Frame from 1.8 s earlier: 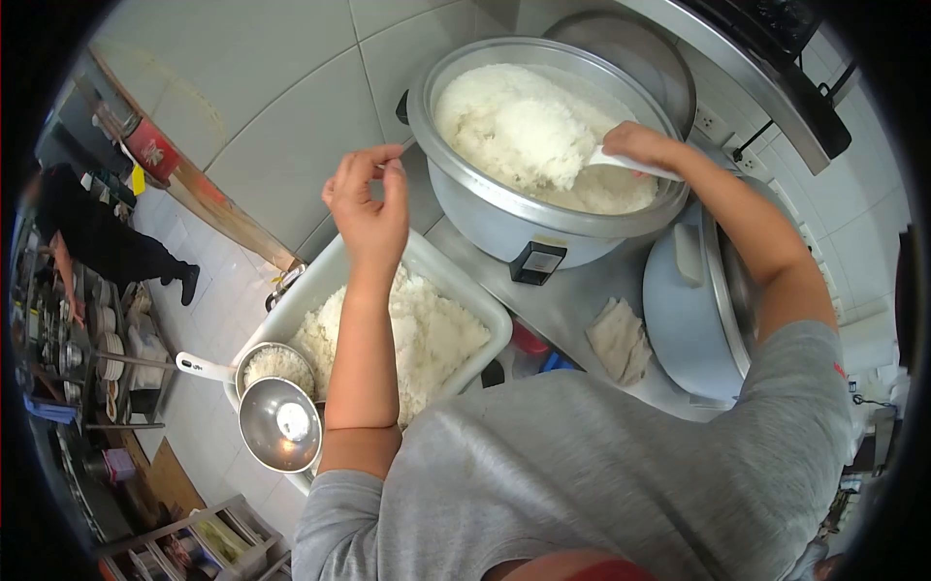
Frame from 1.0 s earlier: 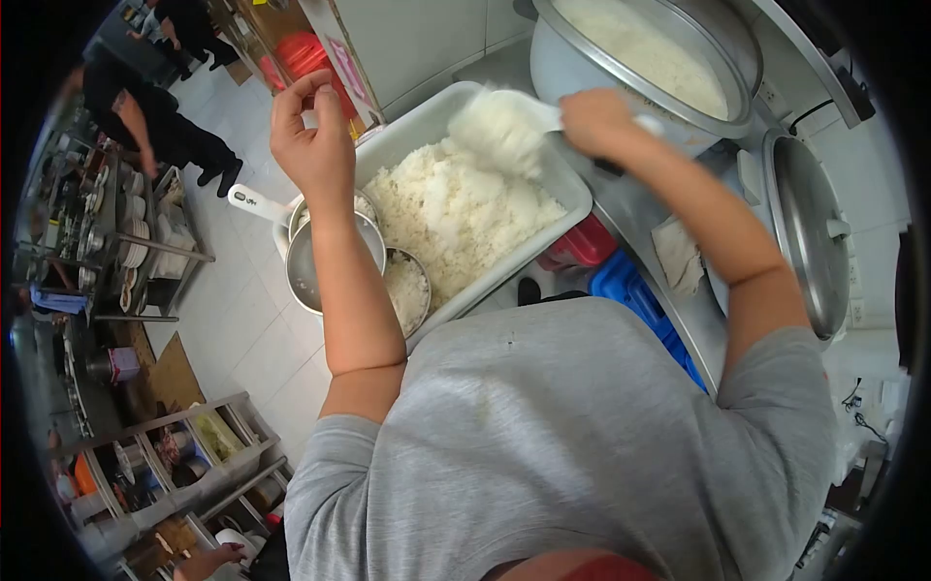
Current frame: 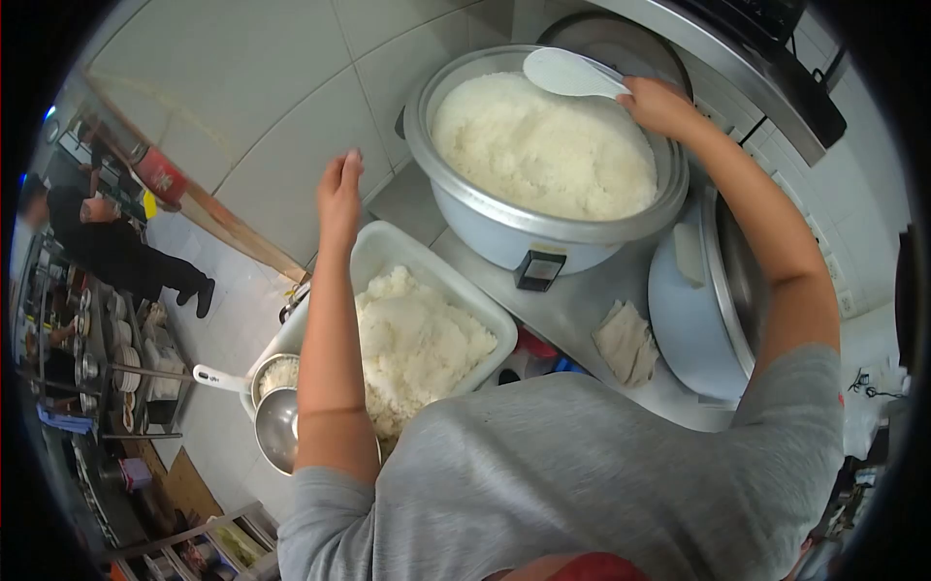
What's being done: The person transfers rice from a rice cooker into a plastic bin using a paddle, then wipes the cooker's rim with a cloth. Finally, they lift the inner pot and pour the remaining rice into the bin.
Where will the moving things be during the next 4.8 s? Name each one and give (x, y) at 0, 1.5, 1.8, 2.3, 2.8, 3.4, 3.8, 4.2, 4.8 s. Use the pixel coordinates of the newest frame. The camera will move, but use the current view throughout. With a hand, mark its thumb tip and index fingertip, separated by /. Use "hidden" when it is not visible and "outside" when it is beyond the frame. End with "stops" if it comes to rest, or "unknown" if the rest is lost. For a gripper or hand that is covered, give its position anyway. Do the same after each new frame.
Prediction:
white plastic rice paddle: (594, 81) (611, 132) (541, 188) (402, 346) (416, 364) (423, 332) (560, 75) (513, 63) (484, 82)
left hand: (353, 155)/(359, 158) (328, 154)/(327, 154) (246, 237)/(258, 226) (203, 367)/(215, 346) (242, 440)/(244, 428) (231, 448)/(220, 439) (258, 461)/(260, 455) (272, 454)/(274, 447) (271, 459)/(274, 453)
right hand: (627, 101)/(628, 91) (628, 154)/(634, 152) (556, 220)/(571, 210) (434, 348)/(440, 350) (450, 382)/(451, 376) (469, 335)/(468, 323) (601, 109)/(603, 86) (546, 54)/(541, 53) (490, 71)/(491, 72)

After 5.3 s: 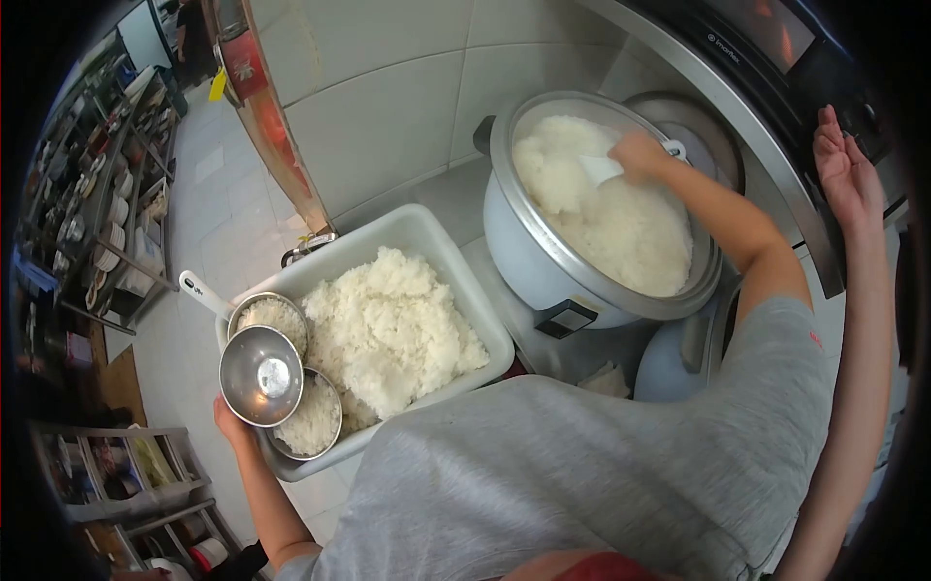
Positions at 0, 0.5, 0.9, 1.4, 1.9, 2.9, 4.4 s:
white plastic rice paddle: (605, 167) (610, 219) (644, 247) (670, 195) (442, 293) (480, 345) (652, 148)
left hand: (222, 393)/(228, 387) (224, 391)/(229, 383) (224, 388)/(230, 382) (227, 393)/(234, 385) (223, 395)/(231, 389) (425, 242)/(420, 223) (505, 304)/(505, 305)
right hand: (629, 169)/(622, 164) (639, 237)/(631, 231) (664, 274)/(658, 268) (695, 233)/(689, 220) (474, 297)/(472, 286) (491, 386)/(497, 376) (667, 161)/(682, 153)

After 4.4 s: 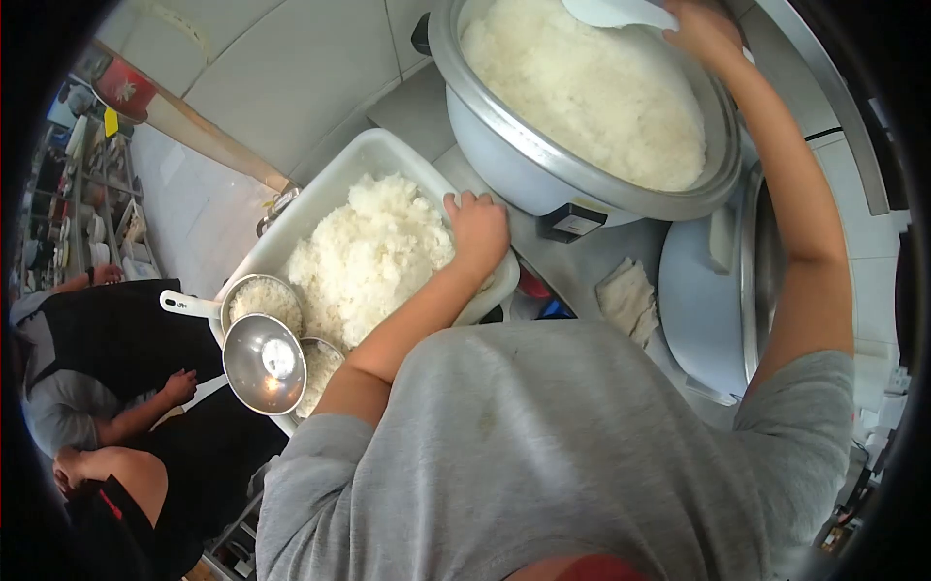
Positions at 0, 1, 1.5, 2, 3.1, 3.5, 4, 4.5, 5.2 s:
white plastic rice paddle: (640, 13) (659, 9) (604, 2) (607, 26) (671, 89) (654, 99) (406, 231) (422, 261) (659, 402)
left hand: (497, 216)/(497, 217) (497, 201)/(493, 198) (425, 266)/(424, 257) (393, 293)/(393, 282) (385, 318)/(379, 309) (206, 391)/(199, 386) (233, 378)/(229, 376) (287, 329)/(275, 317) (462, 284)/(455, 276)
right hand: (663, 28)/(679, 18) (692, 30)/(691, 10) (632, 2)/outside (625, 35)/(619, 27) (683, 122)/(672, 103) (635, 159)/(636, 126) (437, 269)/(431, 258) (451, 341)/(444, 306) (650, 457)/(665, 433)

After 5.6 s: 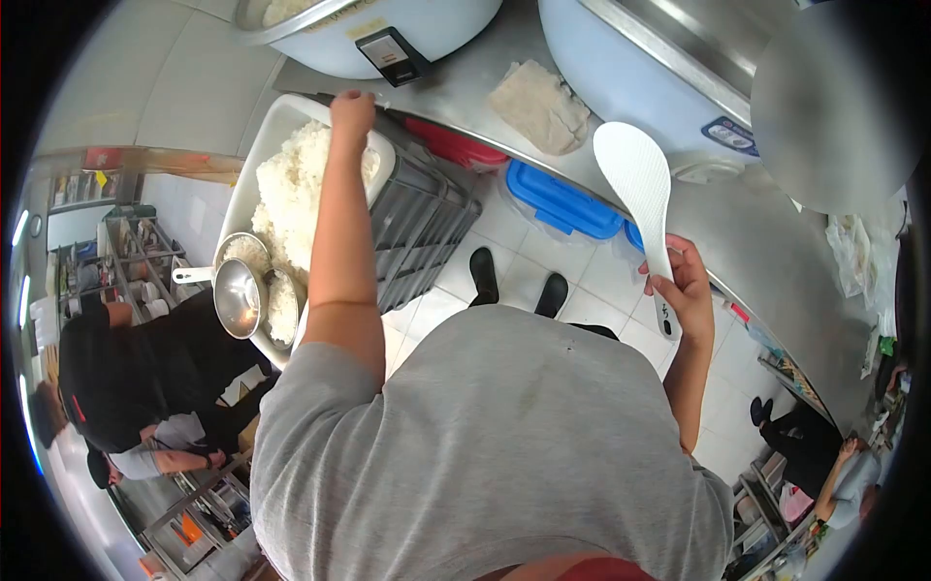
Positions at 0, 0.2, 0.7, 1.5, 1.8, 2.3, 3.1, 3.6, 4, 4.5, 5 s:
white plastic rice paddle: (646, 211) (639, 214) (639, 211) (368, 165) (324, 164) (322, 167) (322, 167) (322, 167) hidden hidden hidden
empty stainless steel bowl: (237, 298) (237, 298) (237, 298) (237, 298) (247, 290) (241, 281) (233, 311) (720, 304) (808, 464) (850, 465) (880, 419)
left hand: (371, 94)/(364, 93) (383, 96)/(373, 102) (392, 85)/(382, 90) (255, 265)/(241, 262) (220, 318)/(218, 321) (214, 306)/(210, 309) (209, 335)/(207, 336) (718, 294)/(727, 248) (828, 440)/(829, 434) (856, 451)/(856, 445) (886, 407)/(884, 412)
right hand: (653, 280)/(661, 237) (645, 281)/(651, 237) (663, 290)/(672, 247) (377, 225)/(363, 190) (318, 214)/(313, 193) (403, 256)/(409, 232) (626, 473)/(632, 468) (740, 478)/(737, 461) (817, 493)/(824, 470) (839, 495)/(833, 484) (875, 434)/(870, 434)

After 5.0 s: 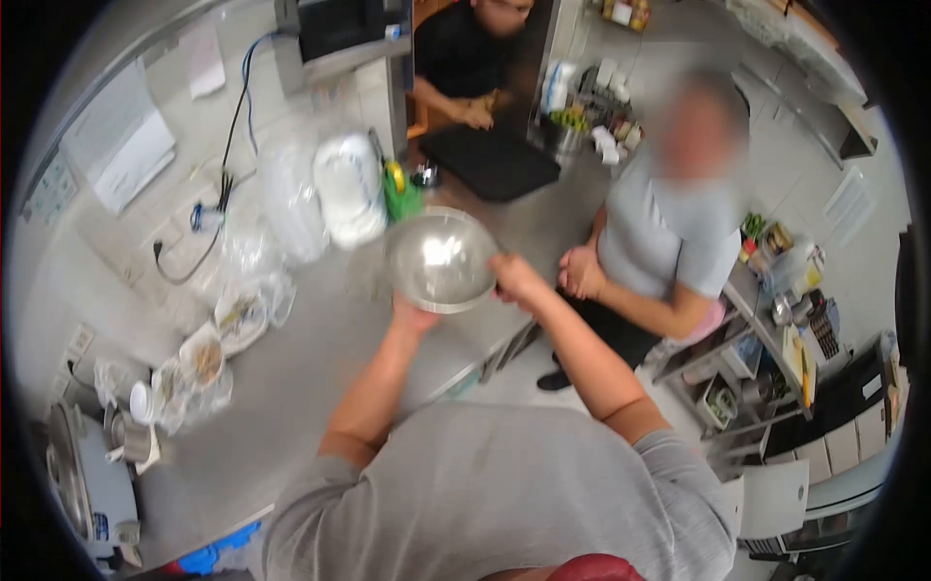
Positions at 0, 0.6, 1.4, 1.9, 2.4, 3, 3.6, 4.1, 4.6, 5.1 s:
empty stainless steel bowl: (442, 260) (490, 142) (492, 152) (489, 136) (493, 154) (499, 138) (499, 138) hidden hidden hidden
thin gray wiping cloth: (371, 266) (371, 266) (371, 266) (371, 266) (371, 266) (380, 282) (334, 466) (260, 577) (150, 502) hidden
left hand: (406, 257)/(436, 245) (357, 279)/(376, 270) (359, 288)/(379, 278) (359, 290)/(379, 280) (360, 290)/(377, 282) (136, 412)/(128, 381) outside outside outside unknown
right hand: (488, 260)/(489, 278) (513, 154)/(506, 164) (506, 165)/(500, 167) (500, 147)/(495, 158) (494, 153)/(491, 154) (390, 281)/(374, 274) (368, 479)/(351, 475) outside/(236, 558) (156, 525)/(145, 504) (148, 555)/(144, 535)

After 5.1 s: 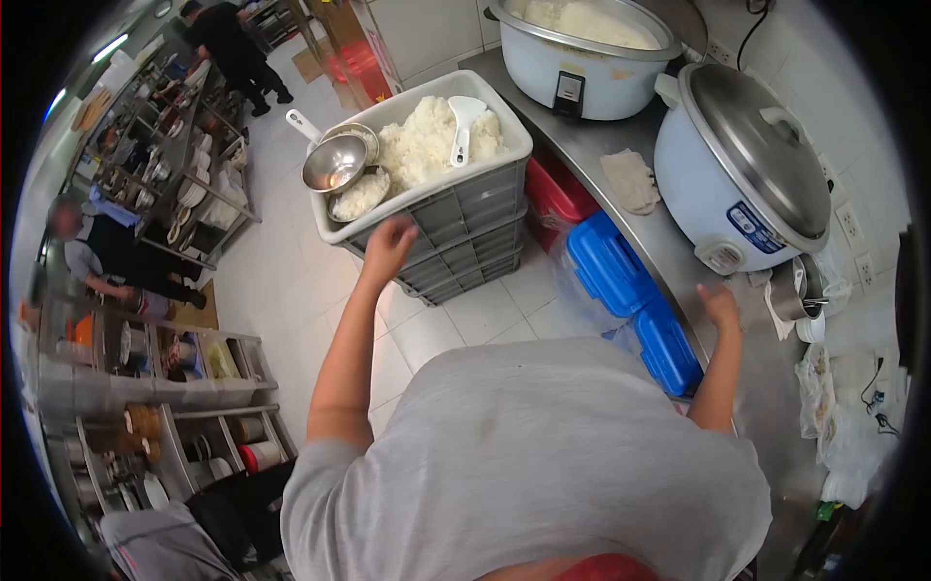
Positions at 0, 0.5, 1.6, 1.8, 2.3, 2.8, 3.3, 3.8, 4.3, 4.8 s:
white plastic rice paddle: (464, 125) (464, 125) (653, 32) (650, 45) (648, 43) (638, 51) (624, 58) (637, 16) (472, 130) (508, 97)
left hand: (415, 234)/(408, 225) (459, 132)/(440, 127) outside outside (498, 3)/(501, 7) (497, 2)/(500, 4) (498, 2)/(501, 5) (442, 10)/(452, 21) (373, 46)/(382, 56) (366, 60)/(372, 70)
right hand: (699, 286)/(716, 282) (491, 125)/(498, 131) (648, 28)/(650, 28) (643, 46)/(642, 50) (644, 32)/(646, 30) (622, 41)/(625, 42) (613, 43)/(618, 45) (606, 6)/(602, 3) (473, 109)/(475, 109) (513, 76)/(509, 67)

